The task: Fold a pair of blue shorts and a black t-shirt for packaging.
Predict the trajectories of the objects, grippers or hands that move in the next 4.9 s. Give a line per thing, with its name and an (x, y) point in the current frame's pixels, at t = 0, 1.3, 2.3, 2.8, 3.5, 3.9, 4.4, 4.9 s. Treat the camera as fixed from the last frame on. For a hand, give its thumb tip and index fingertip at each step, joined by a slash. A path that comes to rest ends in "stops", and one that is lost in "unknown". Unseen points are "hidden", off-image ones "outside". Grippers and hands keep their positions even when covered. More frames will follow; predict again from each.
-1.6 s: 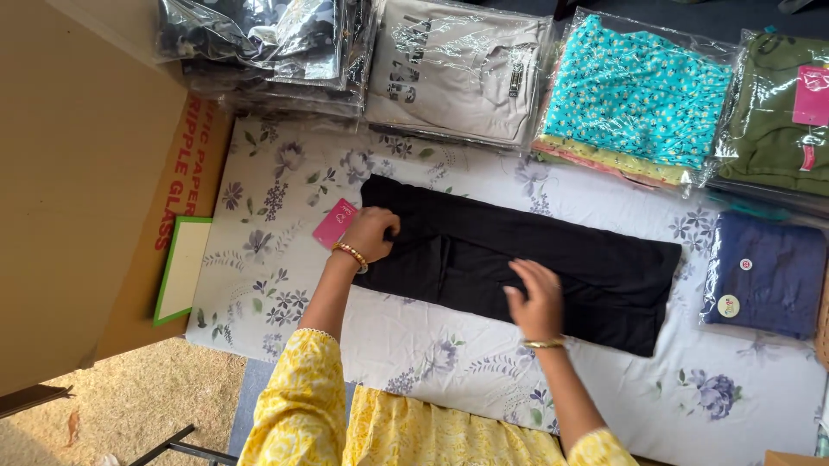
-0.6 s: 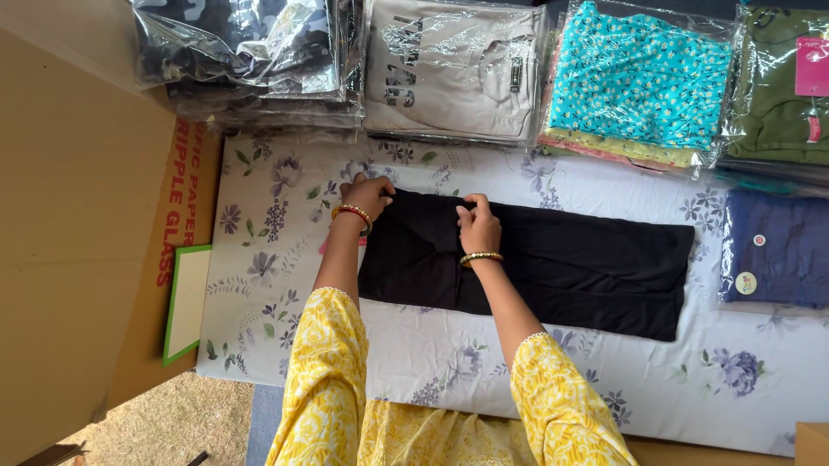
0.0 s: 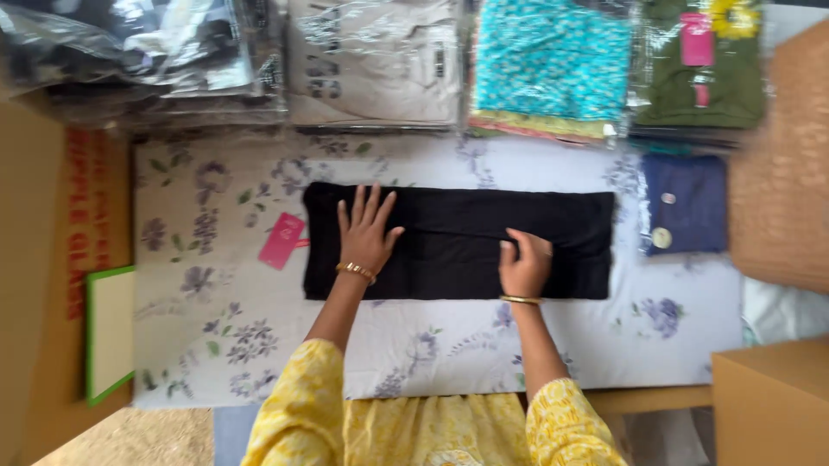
black t-shirt with pink tag: (459, 242) (432, 252) (434, 243) (417, 239) (393, 235) (392, 241) (410, 232) (485, 209)
left hand: (402, 226)/(393, 193) (563, 234)/(571, 211) (577, 236)/(582, 211) (493, 260)/(479, 239) (374, 270)/(364, 262) (335, 283)/(324, 279) (353, 276)/(346, 262) (418, 256)/(426, 246)
right hand: (506, 241)/(510, 230) (555, 272)/(563, 251) (577, 264)/(594, 254) (521, 220)/(512, 203) (370, 178)/(364, 175) (337, 187)/(330, 182) (461, 192)/(446, 163) (571, 256)/(568, 249)

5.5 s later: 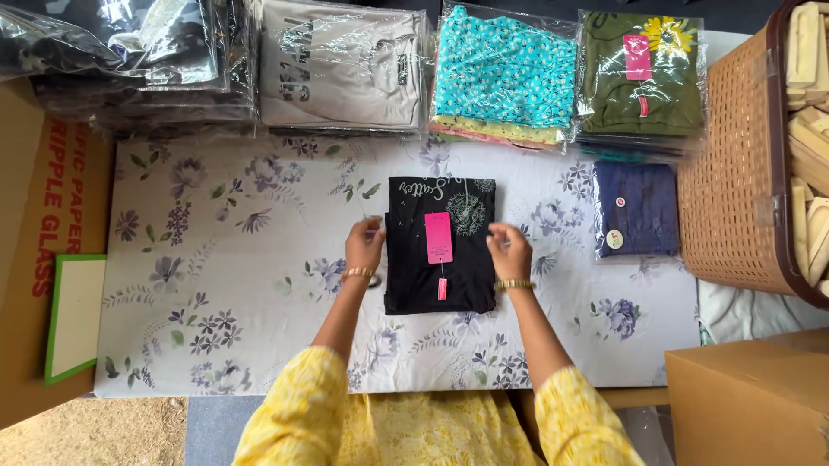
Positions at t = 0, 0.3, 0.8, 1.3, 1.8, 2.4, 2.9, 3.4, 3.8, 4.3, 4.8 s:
black t-shirt with pink tag: (440, 246) (440, 245) (439, 252) (439, 250) (438, 234) (438, 223) (439, 221) (433, 252) (437, 259) (433, 254) (436, 250)
left hand: (383, 233)/(379, 221) (400, 209)/(390, 201) (394, 206)/(387, 196) (394, 291)/(382, 270) (390, 169)/(386, 160) (397, 269)/(396, 251) (402, 268)/(378, 245) (384, 308)/(372, 283) (407, 187)/(396, 175) (419, 186)/(415, 175) (407, 169)/(395, 127)
right hand: (489, 239)/(492, 228) (484, 202)/(498, 190) (486, 207)/(498, 191) (484, 288)/(498, 261) (504, 186)/(508, 176) (476, 270)/(481, 260) (474, 273)/(495, 255) (484, 306)/(494, 289) (476, 191)/(484, 177) (464, 182)/(468, 176) (477, 174)/(478, 153)

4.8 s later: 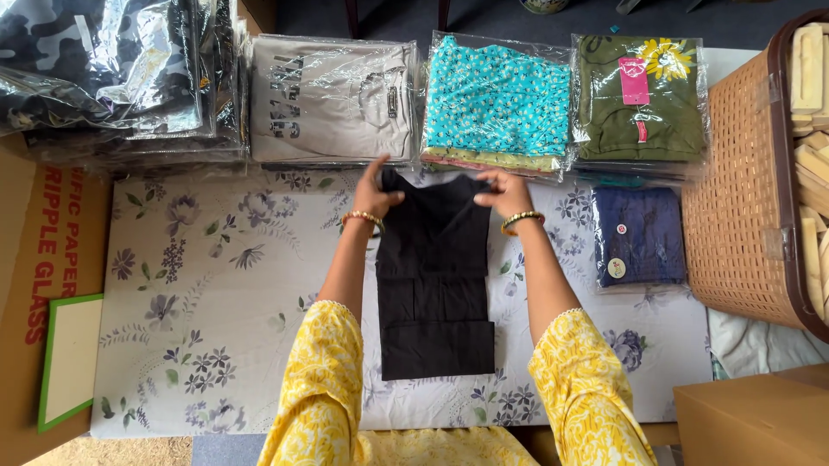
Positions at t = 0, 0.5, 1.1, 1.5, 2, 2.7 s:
black t-shirt with pink tag: (435, 278) (434, 300) (436, 314) (433, 317) (429, 321) (426, 317)
left hand: (404, 198)/(391, 156) (386, 281)/(388, 258) (387, 368)/(385, 361) (447, 357)/(458, 349) (481, 361)/(486, 357) (478, 318)/(494, 319)
right hand: (476, 201)/(476, 178) (506, 270)/(510, 265) (508, 357)/(506, 352) (501, 302)/(504, 297) (481, 291)/(478, 277) (478, 357)/(494, 350)

